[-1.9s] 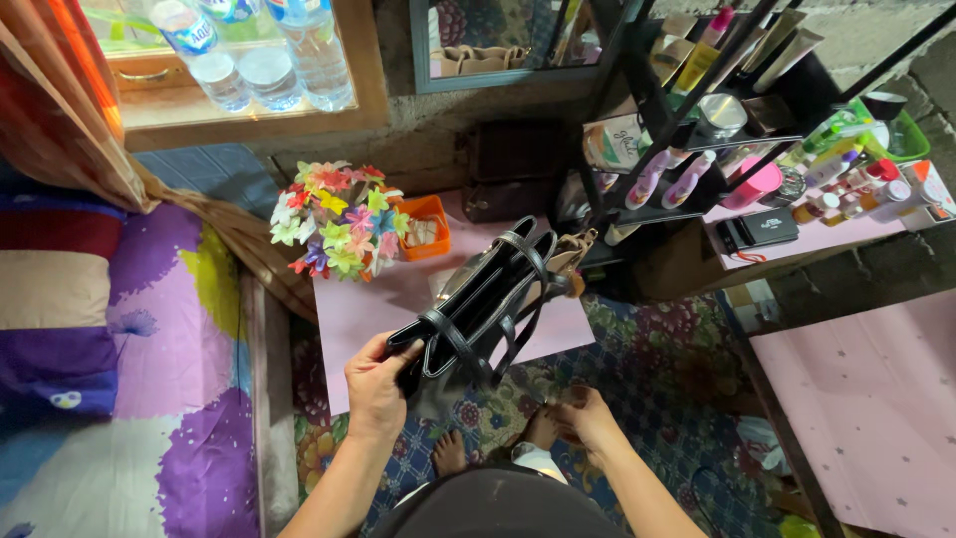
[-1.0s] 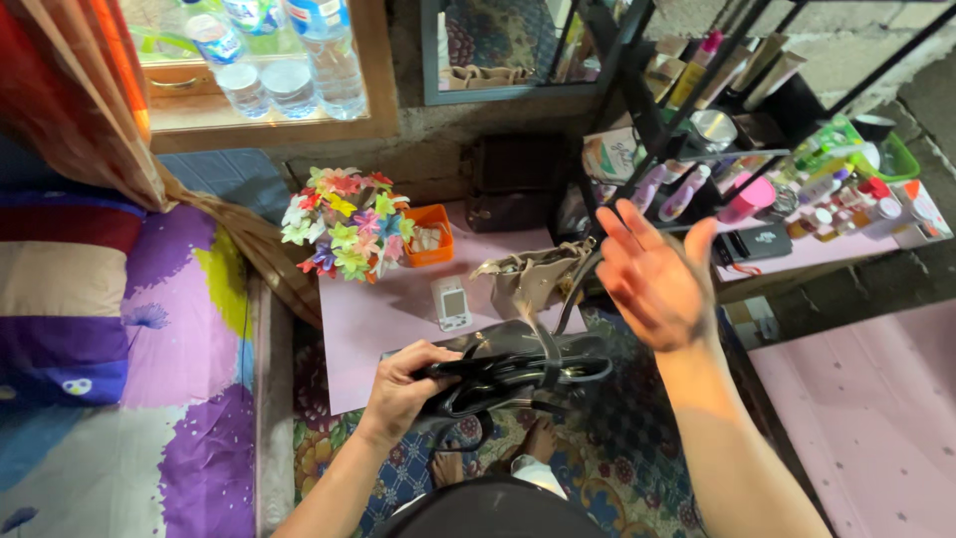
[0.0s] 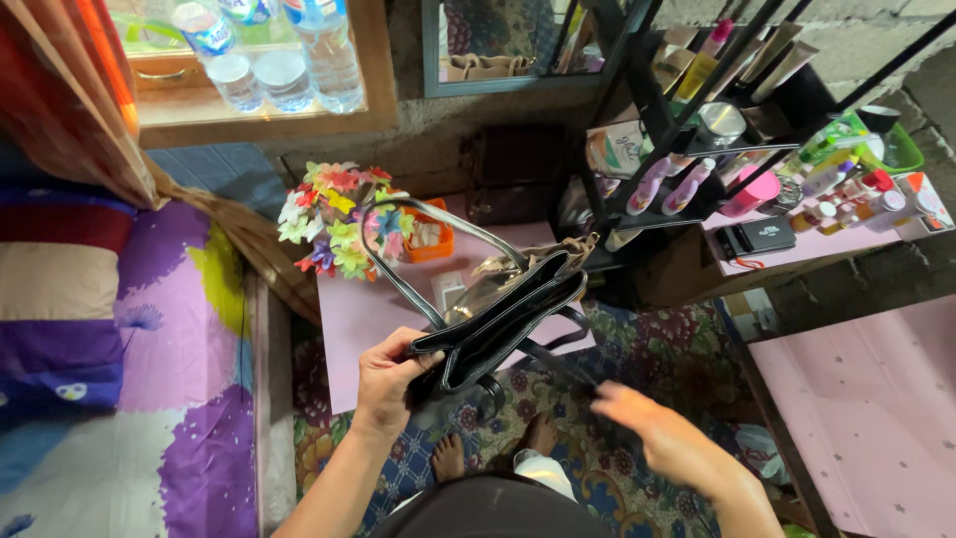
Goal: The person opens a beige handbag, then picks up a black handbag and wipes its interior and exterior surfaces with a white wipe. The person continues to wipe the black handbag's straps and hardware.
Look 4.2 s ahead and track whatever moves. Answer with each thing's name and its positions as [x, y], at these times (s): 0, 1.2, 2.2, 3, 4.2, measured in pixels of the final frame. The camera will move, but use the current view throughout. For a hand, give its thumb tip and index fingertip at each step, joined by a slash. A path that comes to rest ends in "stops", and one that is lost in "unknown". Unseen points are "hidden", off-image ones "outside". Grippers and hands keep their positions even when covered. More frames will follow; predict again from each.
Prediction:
black handbag: [493, 329] [658, 416] [609, 468] [623, 463] [709, 464]
left hand: [436, 356]/[432, 348] [640, 367]/[621, 370] [603, 421]/[598, 429] [609, 417]/[601, 422] [705, 431]/[682, 425]
right hand: [644, 434]/[599, 408] [718, 403]/[723, 414] [649, 401]/[640, 389] [756, 453]/[760, 447] [768, 489]/[761, 475]

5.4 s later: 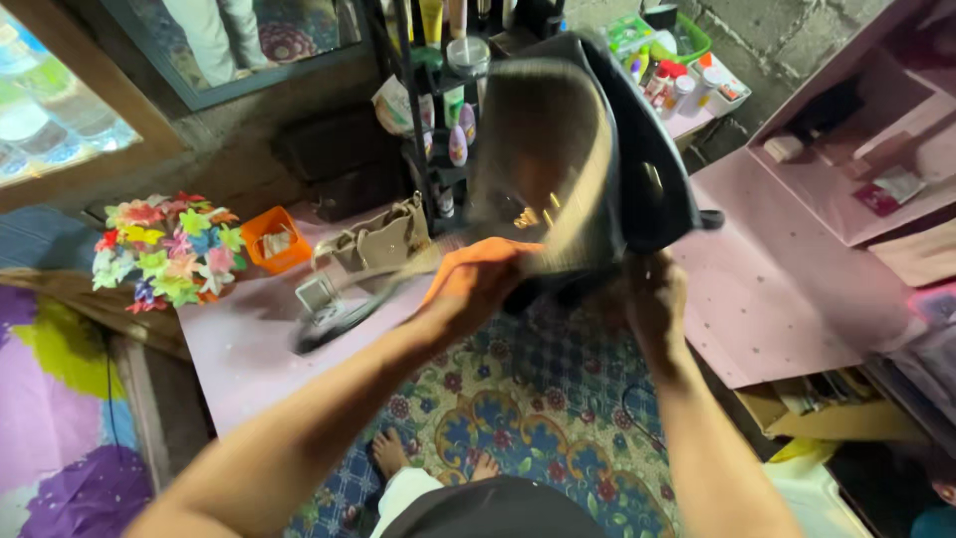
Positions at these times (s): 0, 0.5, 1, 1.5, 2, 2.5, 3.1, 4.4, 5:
black handbag: [575, 172] [530, 355] [516, 356] [469, 307] [470, 346] [471, 353] [472, 365] [585, 371] [673, 350]
pink baby wipes pack: [929, 374] [929, 374] [929, 374] [929, 374] [929, 374] [929, 374] [929, 374] [929, 374] outside
left hand: [537, 263]/[542, 253] [520, 329]/[474, 290] [503, 329]/[504, 321] [461, 283]/[457, 278] [473, 302]/[467, 288] [475, 313]/[467, 301] [443, 335]/[436, 320] [587, 363]/[568, 361] [674, 346]/[653, 347]
right hand: [627, 252]/[641, 270] [565, 337]/[569, 353] [608, 284]/[625, 257] [579, 344]/[589, 335] [502, 320]/[503, 305] [496, 354]/[480, 308] [524, 355]/[546, 372] [908, 460]/[898, 460] outside

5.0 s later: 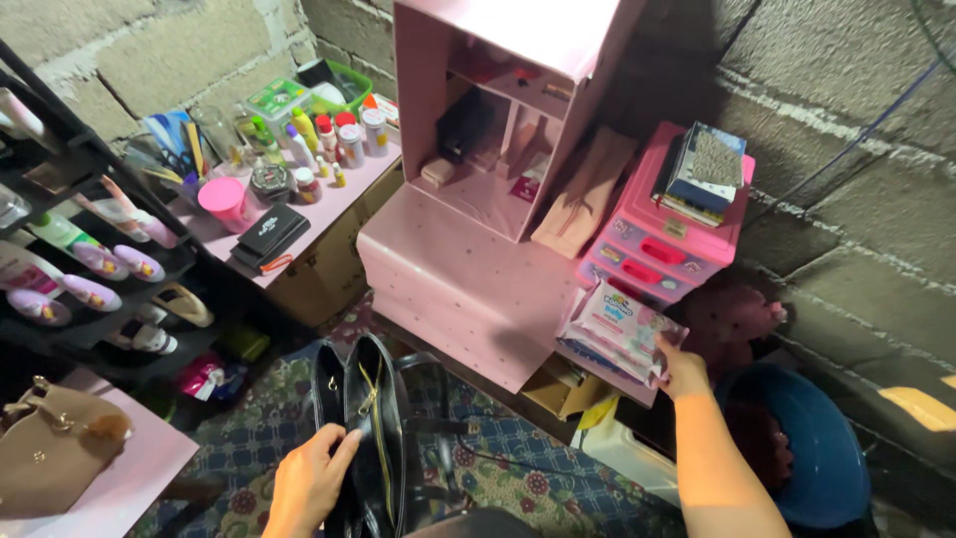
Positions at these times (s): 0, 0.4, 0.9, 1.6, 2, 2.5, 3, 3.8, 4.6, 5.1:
black handbag: [363, 436] [376, 440] [375, 448] [406, 432] [431, 424] [415, 433] stops
pink baby wipes pack: [623, 329] [628, 317] [509, 281] stops
left hand: [356, 436]/[347, 442] [371, 431]/[359, 440] [368, 441]/[356, 451] [405, 423]/[392, 427] [432, 416]/[419, 421] [412, 422]/[401, 430] [413, 421]/[402, 431] [409, 420]/[397, 430] [418, 419]/[406, 427] [412, 423]/[400, 432]
right hand: [656, 330]/[657, 346] [663, 318]/[662, 314] [529, 292]/[538, 285] [604, 346]/[622, 326] [609, 345]/[627, 329] [628, 345]/[650, 341] [617, 332]/[636, 321] [633, 321]/[638, 321] [608, 308]/[609, 310] [618, 324]/[619, 314]

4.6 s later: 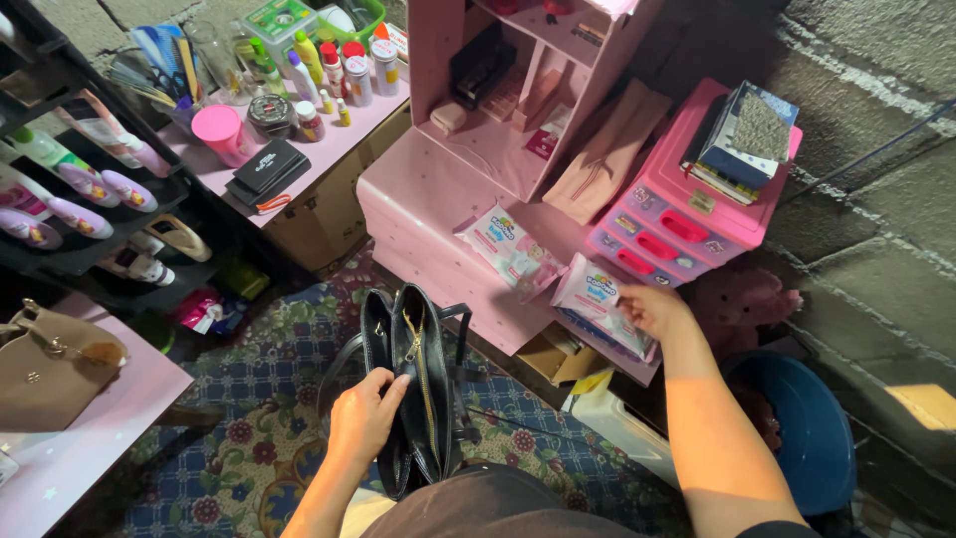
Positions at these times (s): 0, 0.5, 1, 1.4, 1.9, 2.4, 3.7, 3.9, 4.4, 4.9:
black handbag: [408, 389] [401, 389] [402, 391] [400, 391] [398, 392] [392, 391] [398, 374] [382, 363] [262, 398] [82, 521]
pink baby wipes pack: [508, 248] [508, 248] [508, 248] [508, 248] [508, 248] [511, 251] [630, 299] stops
white wipe: hidden hidden hidden hidden [641, 295] [543, 335] [641, 387] [609, 376] [278, 330] [57, 425]
left hand: [405, 379]/[393, 385] [398, 382]/[387, 389] [399, 383]/[387, 391] [396, 384]/[385, 392] [394, 386]/[382, 393] [391, 383]/[378, 390] [393, 367]/[382, 371] [373, 358]/[365, 361] [255, 382]/[248, 395] [75, 488]/[65, 509]
right hand: [616, 287]/[617, 290] [624, 305]/[627, 295] [610, 306]/[621, 297] [617, 308]/[628, 298] [663, 263]/[661, 267] [575, 256]/[558, 272] [689, 340]/[681, 343] [624, 339]/[620, 337] [330, 264]/[313, 258] [98, 437]/[69, 412]

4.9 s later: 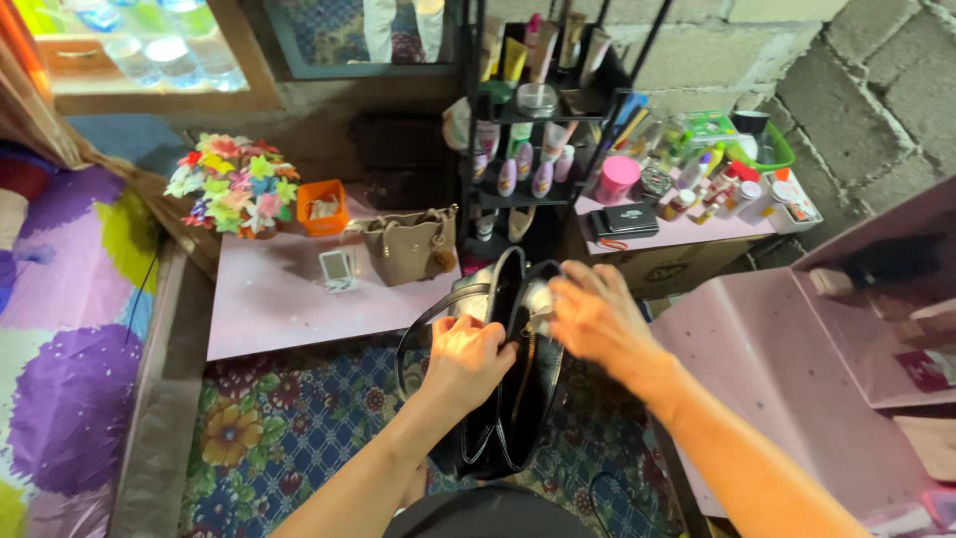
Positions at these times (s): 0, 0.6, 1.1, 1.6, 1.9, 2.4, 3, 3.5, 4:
black handbag: [500, 366] [433, 362] [464, 356] [481, 330] [476, 307] [459, 273] [467, 274] [467, 272] [459, 261]
white wipe: [539, 300] [449, 328] [503, 292] [516, 274] [496, 284] [457, 301] [506, 198] [487, 208] [498, 192]
left hand: [513, 344]/[495, 349] [450, 333]/[437, 339] [474, 331]/[460, 338] [491, 302]/[478, 312] [485, 285]/[470, 292] [465, 254]/[450, 265] [471, 247]/[461, 257] stops
right hand: [552, 326]/[553, 299] [476, 361]/[479, 350] [521, 300]/[519, 297] [533, 316]/[535, 310] [510, 329]/[516, 326] [469, 363]/[467, 346] [494, 206]/[511, 203] [492, 212]/[492, 218] [497, 218]/[497, 207]

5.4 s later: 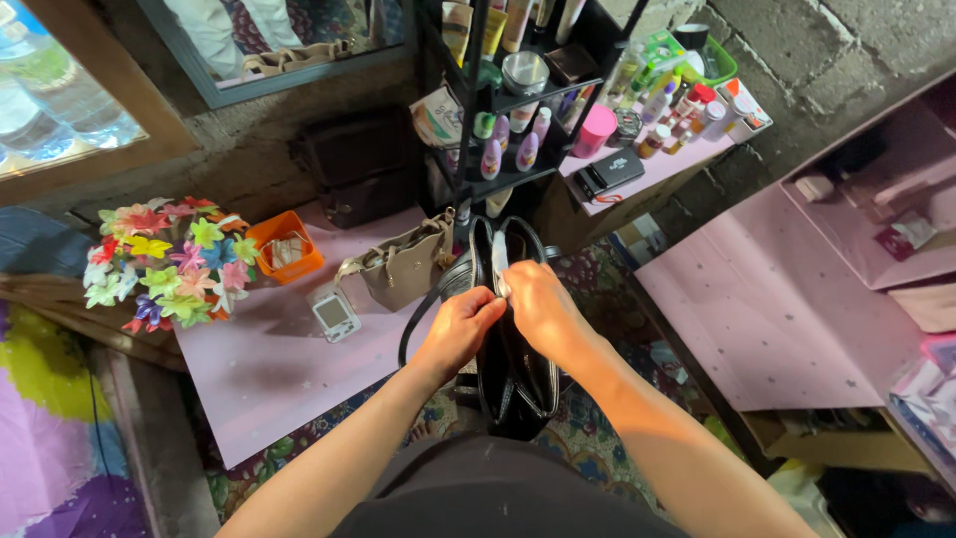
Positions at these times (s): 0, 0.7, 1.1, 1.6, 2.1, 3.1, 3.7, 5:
black handbag: [508, 329] [482, 324] [487, 330] [487, 330] [505, 333] [496, 329] [507, 334] [487, 331]
white wipe: [500, 262] [518, 283] [528, 296] [484, 284] [490, 259] [508, 338] [509, 398] [483, 304]
left hand: [503, 303]/[498, 316] [479, 300]/[471, 313] [489, 315]/[479, 323] [484, 305]/[444, 253] [484, 311]/[470, 264] [475, 312]/[474, 267] [483, 321]/[482, 275] [459, 313]/[473, 271]
right hand: [514, 287]/[507, 280] [511, 407]/[518, 406] [558, 288]/[542, 290] [504, 321]/[504, 311] [503, 289]/[505, 290] [531, 381]/[516, 373] [526, 394]/[507, 394] [493, 347]/[479, 336]

